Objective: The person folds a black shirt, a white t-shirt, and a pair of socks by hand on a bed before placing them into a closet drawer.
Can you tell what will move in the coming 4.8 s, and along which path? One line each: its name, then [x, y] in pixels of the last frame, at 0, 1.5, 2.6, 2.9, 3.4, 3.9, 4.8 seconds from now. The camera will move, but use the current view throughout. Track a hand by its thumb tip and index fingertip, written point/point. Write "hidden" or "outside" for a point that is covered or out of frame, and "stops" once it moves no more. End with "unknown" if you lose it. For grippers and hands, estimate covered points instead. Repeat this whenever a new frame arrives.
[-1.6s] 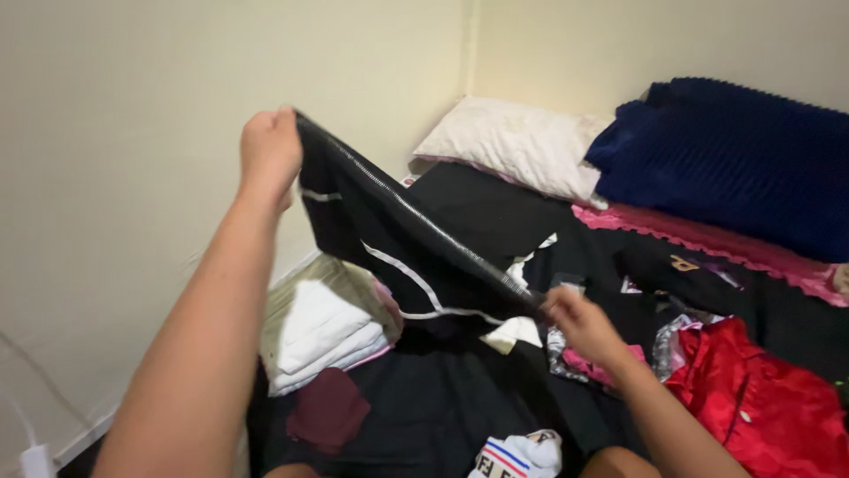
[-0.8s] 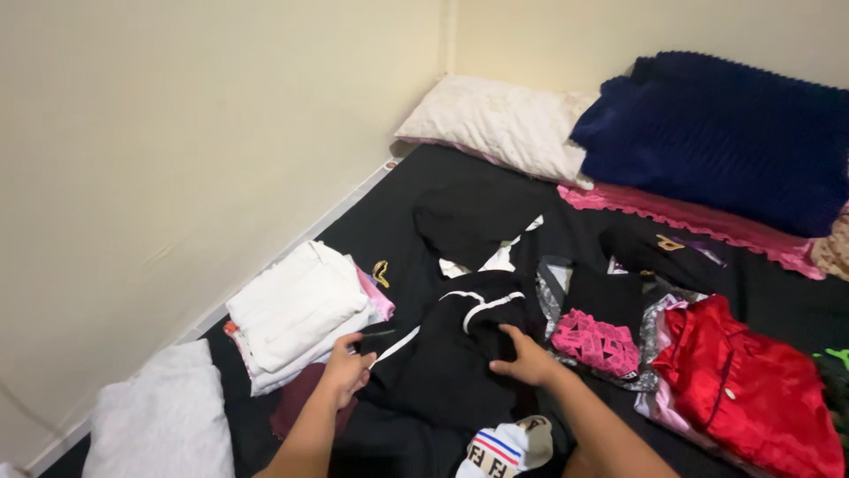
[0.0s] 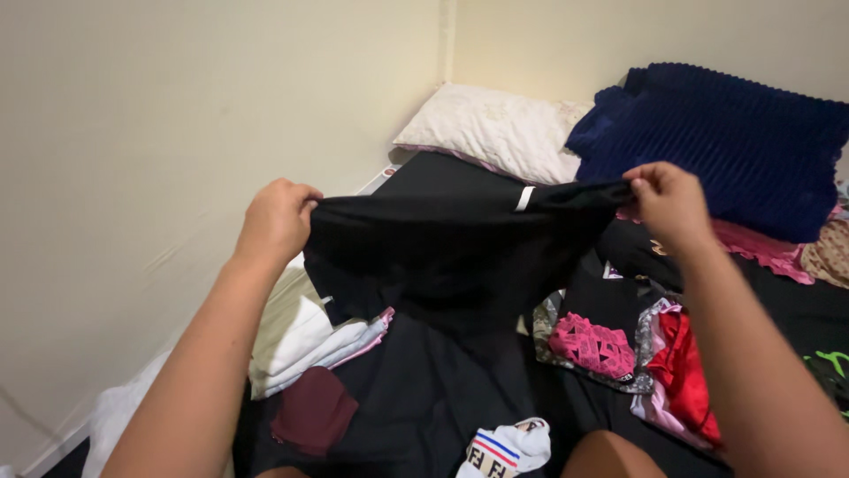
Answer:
black zip shirt with white trim: [458, 252] [559, 350] [528, 347] [486, 302] [518, 338] [509, 273] [499, 231]
left hand: [308, 200]/[316, 195] [458, 413]/[442, 407] [414, 335]/[413, 331] [389, 243]/[382, 235] [429, 399]/[418, 404] [386, 230]/[386, 233] [363, 194]/[361, 196]
right hand: [635, 178]/[629, 176] [526, 297]/[515, 266] [603, 232]/[614, 230] [547, 199]/[553, 183] [602, 409]/[618, 420] [640, 259]/[617, 274] [663, 195]/[658, 198]

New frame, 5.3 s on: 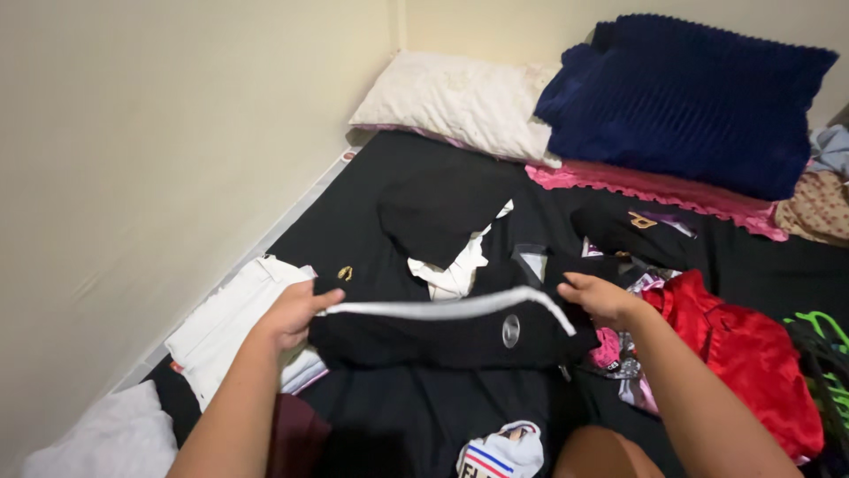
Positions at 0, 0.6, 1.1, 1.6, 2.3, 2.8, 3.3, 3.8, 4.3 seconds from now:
black zip shirt with white trim: [451, 329] [451, 187] [472, 313] [459, 339] [465, 342] [464, 345] [471, 343] [448, 344] [414, 368]
left hand: [341, 294]/[339, 283] [307, 186]/[285, 181] [366, 360]/[343, 343] [379, 295]/[373, 274] [366, 308]/[364, 303] [388, 354]/[361, 341] [378, 360]/[350, 356] [367, 366]/[357, 354] [370, 352]/[362, 348]
right hand: [559, 292]/[560, 282] [591, 166]/[598, 177] [577, 311]/[587, 316] [512, 265]/[508, 252] [553, 276]/[544, 266] [530, 324]/[530, 294] [542, 329]/[587, 305] [526, 312]/[531, 296] [443, 337]/[455, 318]

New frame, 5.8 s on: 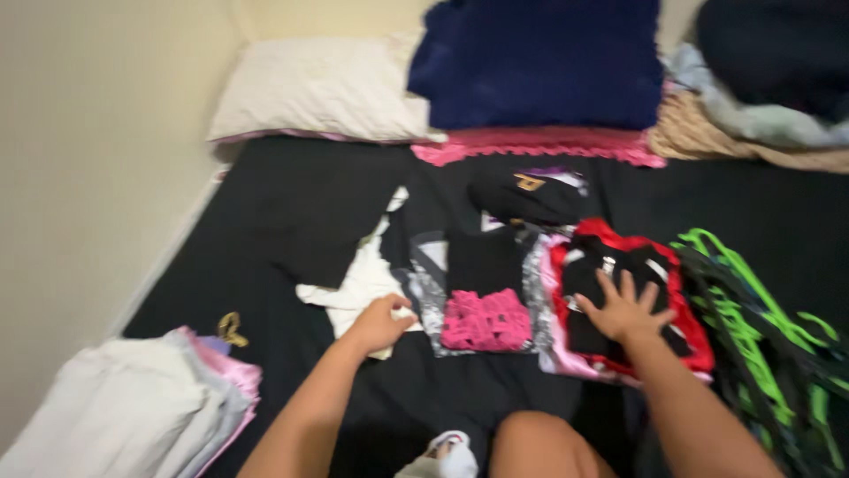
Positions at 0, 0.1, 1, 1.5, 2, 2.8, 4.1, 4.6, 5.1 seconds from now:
black zip shirt with white trim: [621, 292] [618, 289] [627, 290] [624, 277] [519, 218] [407, 215] [493, 302] [495, 303] [498, 293]
folded pink and black garments: [486, 312] [486, 312] [486, 312] [495, 306] [494, 312] [432, 244] [512, 353] hidden hidden
grey camouflage V-neck shirt: [431, 285] [431, 285] [431, 285] [431, 285] [431, 285] [490, 293] [634, 294] [604, 288] [604, 288]
black shorts: [332, 232] [332, 232] [332, 232] [332, 232] [332, 232] [332, 232] [332, 232] [332, 232] [327, 215]
left hand: [414, 317]/[406, 303] [393, 334]/[383, 319] [367, 386]/[344, 338] [490, 341]/[467, 302] [474, 317]/[476, 307] [399, 206]/[399, 202] [490, 326]/[478, 318] [409, 299]/[391, 286] [300, 346]/[286, 334]
right hand: [577, 300]/[602, 272] [573, 303]/[601, 280] [620, 371]/[601, 314] [656, 321]/[636, 304] [576, 251]/[554, 231] [490, 355]/[468, 300] [629, 379]/[594, 330] [472, 292]/[467, 275] [336, 266]/[328, 232]

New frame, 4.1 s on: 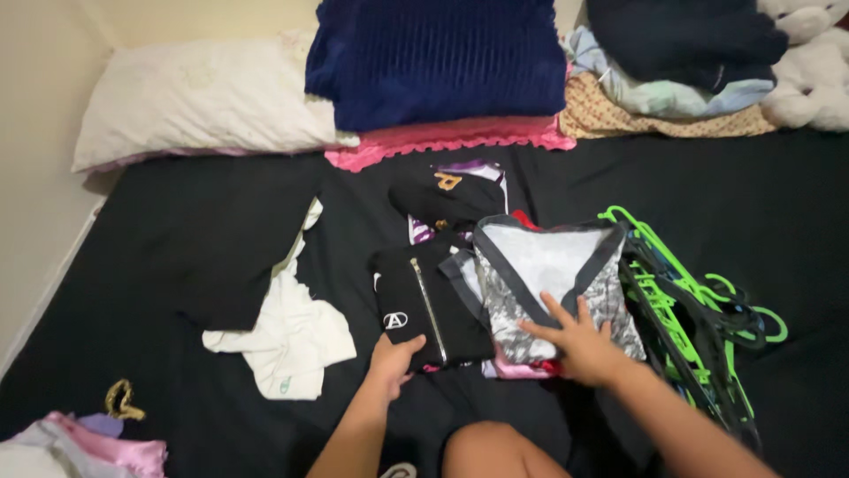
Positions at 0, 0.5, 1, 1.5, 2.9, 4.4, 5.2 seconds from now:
grey camouflage V-neck shirt: [554, 285] [527, 296] stops
black shorts: [239, 252] [239, 252] [197, 250] [83, 352] outside outside outside
left hand: [420, 340]/[408, 332] [327, 329]/[306, 317] [203, 409]/[185, 397] [186, 366]/[56, 374] outside outside outside
right hand: [560, 373]/[522, 329] [391, 313]/[385, 294] [234, 308]/[219, 269] [17, 343]/outside [183, 225]/[94, 148] [216, 339]/[229, 311] outside/[265, 477]

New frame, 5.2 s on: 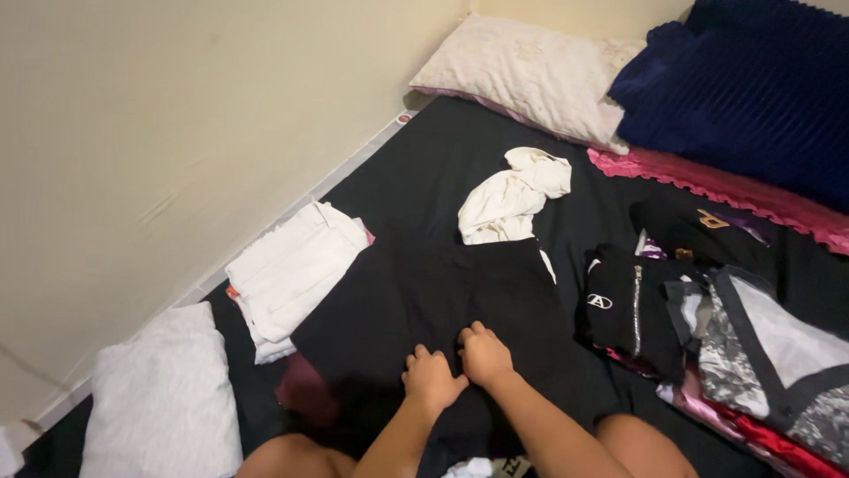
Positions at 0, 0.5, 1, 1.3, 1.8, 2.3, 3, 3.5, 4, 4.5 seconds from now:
black shorts: [438, 325] [428, 333] [429, 332] [430, 357] [498, 410] [494, 391] hidden [571, 387] [503, 194] [503, 112]
left hand: [466, 382]/[441, 364] [459, 390]/[434, 372] [456, 361]/[445, 347] [465, 316]/[450, 328] [458, 340]/[431, 293] [369, 264]/[362, 238] [328, 124]/[299, 93] [512, 129]/[481, 94] [379, 93]/[405, 75] [408, 181]/[417, 144]
right hand: [462, 351]/[461, 342] [456, 361]/[460, 349] [451, 328]/[454, 328] [488, 264]/[490, 265] [484, 200]/[489, 198] [540, 271]/[543, 231] [714, 127]/[752, 100] [538, 133]/[528, 122] [537, 197]/[520, 182] [543, 192]/[544, 142]

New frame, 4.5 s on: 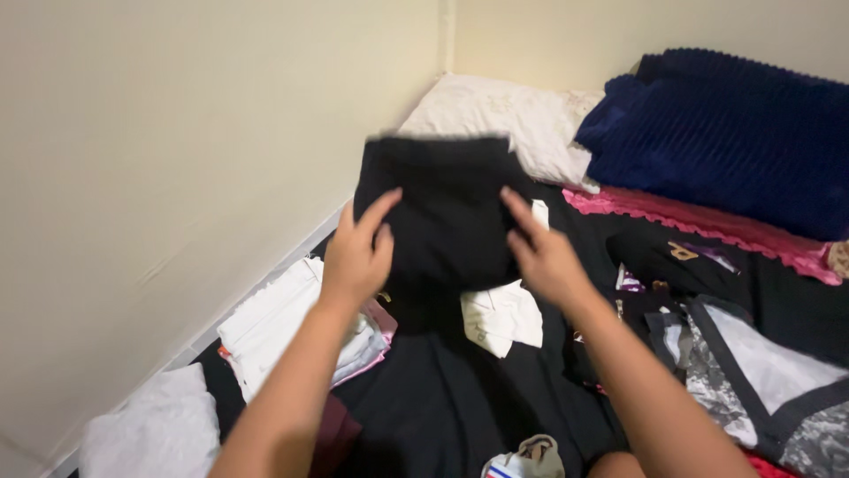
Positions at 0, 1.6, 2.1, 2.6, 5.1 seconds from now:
black shorts: [442, 212] [424, 322] [441, 325] stops
white t-shirt: [501, 316] [496, 154] [574, 118] [537, 144] [472, 31]
left hand: [385, 243]/[392, 209] [466, 377]/[432, 333] [571, 267]/[503, 227] [359, 91]/[330, 36] outside
right hand: [511, 245]/[507, 201] [558, 11]/[545, 10] outside outside outside

